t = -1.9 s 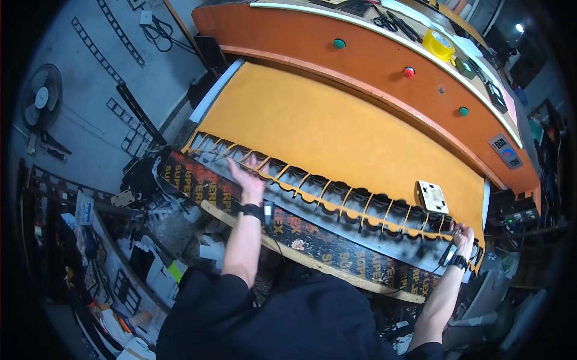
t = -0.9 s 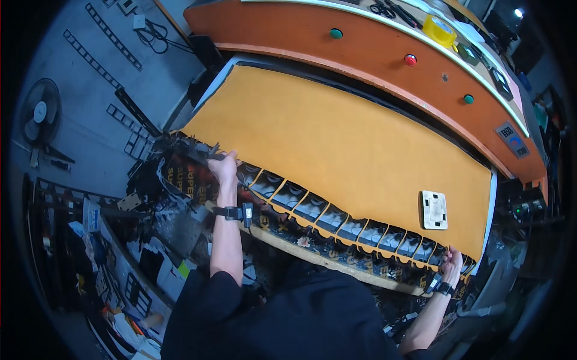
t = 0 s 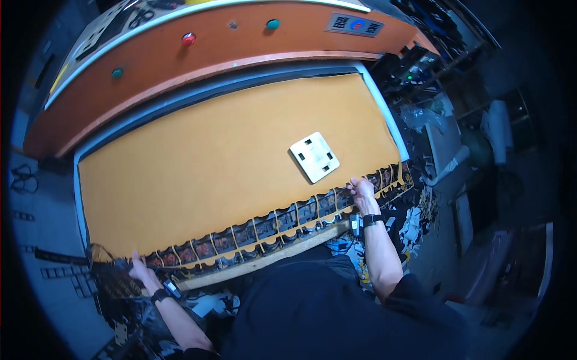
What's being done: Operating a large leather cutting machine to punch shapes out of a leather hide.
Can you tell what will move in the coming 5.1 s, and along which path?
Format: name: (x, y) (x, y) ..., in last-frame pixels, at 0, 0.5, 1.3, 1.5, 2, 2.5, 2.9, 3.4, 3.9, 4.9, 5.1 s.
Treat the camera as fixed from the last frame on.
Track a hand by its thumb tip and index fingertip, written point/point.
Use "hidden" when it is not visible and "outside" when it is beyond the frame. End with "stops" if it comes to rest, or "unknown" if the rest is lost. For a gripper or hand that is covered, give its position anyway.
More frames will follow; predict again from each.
yellow leather sheet with black backing: (239, 166) (237, 167) (250, 166) (254, 161) (267, 154) (270, 156) (231, 169) (198, 185) (179, 189) (160, 202) (165, 196)
left hand: (136, 247)/(135, 249) (134, 248)/(134, 250) (133, 259)/(145, 247) (132, 264)/(149, 241) (132, 243)/(152, 218) (137, 247)/(155, 223) (172, 259)/(180, 254) (138, 298)/(135, 300) (125, 258)/(118, 258) (120, 288)/(120, 289) (118, 297)/(118, 297)
right hand: (354, 179)/(354, 175) (349, 176)/(349, 174) (401, 189)/(399, 193) (387, 187)/(382, 192) (381, 176)/(384, 177) (416, 179)/(419, 180) (386, 182)/(386, 181) (290, 188)/(290, 180) (214, 266)/(192, 246) (205, 274)/(194, 260) (216, 255)/(208, 243)

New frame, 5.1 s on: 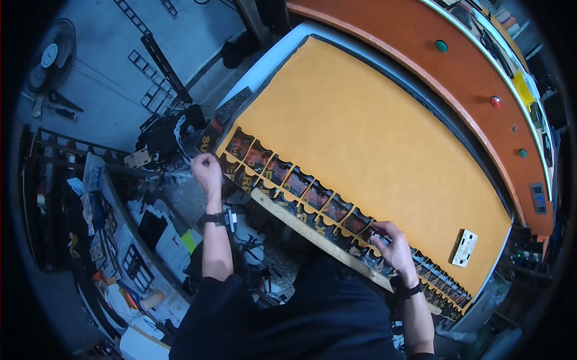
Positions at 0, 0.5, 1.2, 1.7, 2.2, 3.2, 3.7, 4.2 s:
yellow leather sheet with black backing: (371, 155) (372, 156) (375, 159) (375, 158) (385, 157) (400, 182) (384, 179) (384, 179)
left hand: (210, 155)/(209, 155) (256, 108)/(252, 102) (263, 106)/(257, 90) (253, 116)/(244, 113) (265, 95)/(262, 90) (251, 86)/(248, 85) (233, 93)/(234, 88) (233, 113)/(227, 91)
right hand: (371, 241)/(374, 227) (387, 232)/(391, 221) (386, 228)/(388, 220) (380, 238)/(388, 221) (380, 237)/(394, 218) (373, 231)/(386, 214) (379, 236)/(390, 218) (380, 236)/(391, 217)

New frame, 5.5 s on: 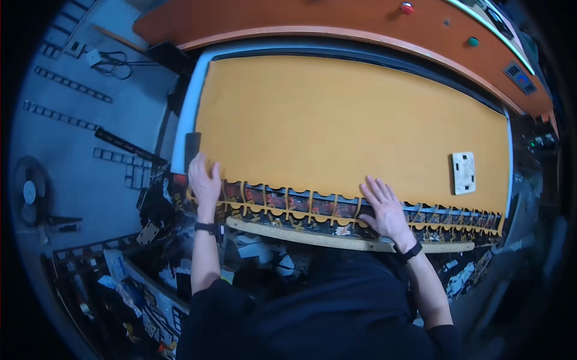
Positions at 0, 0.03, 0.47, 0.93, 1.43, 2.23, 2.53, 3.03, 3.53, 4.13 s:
cream square cutting die: (463, 173) (463, 173) (463, 173) (463, 173) (464, 166) (500, 185) (500, 186) (505, 190) (508, 193) (510, 196)
left hand: (215, 163)/(201, 153) (229, 164)/(214, 149) (299, 185)/(280, 158) (431, 195)/(422, 164) (455, 173)/(441, 152) (490, 193)/(485, 172) (489, 195)/(485, 174) (494, 199)/(490, 178) (496, 202)/(492, 180) (491, 210)/(489, 180)
right hand: (362, 218)/(365, 185) (362, 221)/(366, 186) (391, 203)/(394, 189) (473, 196)/(475, 191) (477, 225)/(485, 207) (494, 197)/(498, 185) (492, 196)/(494, 184) (492, 203)/(496, 186) (489, 206)/(495, 186) (494, 217)/(504, 191)

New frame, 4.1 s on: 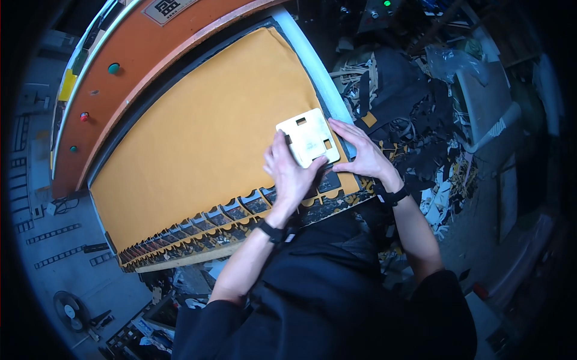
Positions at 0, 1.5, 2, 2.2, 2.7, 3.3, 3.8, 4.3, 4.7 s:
sliding press tray with wooden handle: (239, 236) (239, 236) (239, 236) (239, 236) (243, 220) (225, 211) (191, 215) (173, 249) (182, 231)
left hand: (323, 163)/(280, 132) (315, 179)/(289, 141) (284, 194)/(270, 169) (229, 181)/(227, 180) (206, 157)/(206, 153) (188, 231)/(189, 233) (139, 244)/(132, 241) (108, 259)/(106, 254) (215, 226)/(179, 219)
right hand: (335, 170)/(331, 122) (341, 170)/(337, 129) (347, 157)/(354, 120) (346, 161)/(350, 137) (285, 226)/(281, 211) (257, 232)/(252, 217) (239, 222)/(250, 193) (172, 227)/(172, 221) (255, 199)/(246, 172)

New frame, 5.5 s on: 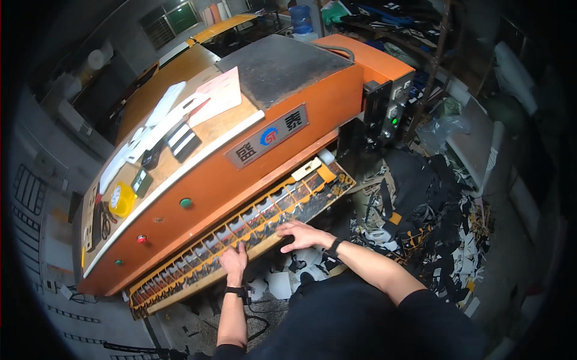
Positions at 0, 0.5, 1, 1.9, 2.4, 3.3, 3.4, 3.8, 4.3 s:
cream square cutting die: (307, 169) (320, 185) (353, 190) (320, 222) (317, 221) (323, 210) stops
sliding press tray with wooden handle: (239, 249) (285, 299) stops
small cut leather piece: hidden hidden (339, 214) (339, 214) (339, 214) (338, 214) (336, 214) (331, 221) (339, 259)
left hand: (242, 243)/(235, 250) (306, 198)/(297, 184) (327, 225)/(312, 206) (318, 259)/(296, 223) (316, 246)/(295, 224) (339, 213)/(332, 216) (337, 215)/(331, 218) (325, 225)/(323, 224) (337, 275)/(335, 261)
right hand: (282, 251)/(278, 232) (339, 180)/(341, 177) (364, 197)/(363, 196) (333, 227)/(341, 227) (342, 225)/(358, 211) (347, 207)/(341, 209) (346, 206)/(339, 208) (354, 210)/(356, 202) (346, 228)/(347, 225)

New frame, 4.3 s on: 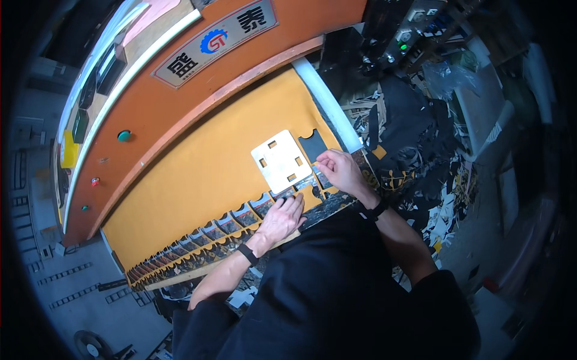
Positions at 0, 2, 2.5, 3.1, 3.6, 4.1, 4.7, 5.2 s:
cream square cutting die: (281, 161) (282, 159) (291, 157) (291, 158) (291, 158) (289, 151) (273, 112) hidden
sliding press tray with wooden handle: (239, 245) (239, 245) (239, 245) (239, 245) (239, 245) (239, 245) (211, 217) (181, 196)
small cut leather piece: (307, 199) (279, 227) stops
left hand: (302, 218)/(302, 202) (290, 188)/(258, 162) (296, 187)/(266, 159) (298, 188)/(267, 160) (294, 190)/(264, 161) (295, 184)/(265, 154) (229, 192)/(223, 189) (182, 229)/(179, 227)
right hand: (318, 165)/(320, 161) (311, 178)/(306, 149) (318, 177)/(315, 147) (319, 177)/(315, 149) (316, 179)/(312, 150) (316, 173)/(312, 141) (272, 193)/(267, 179) (247, 183)/(250, 148)

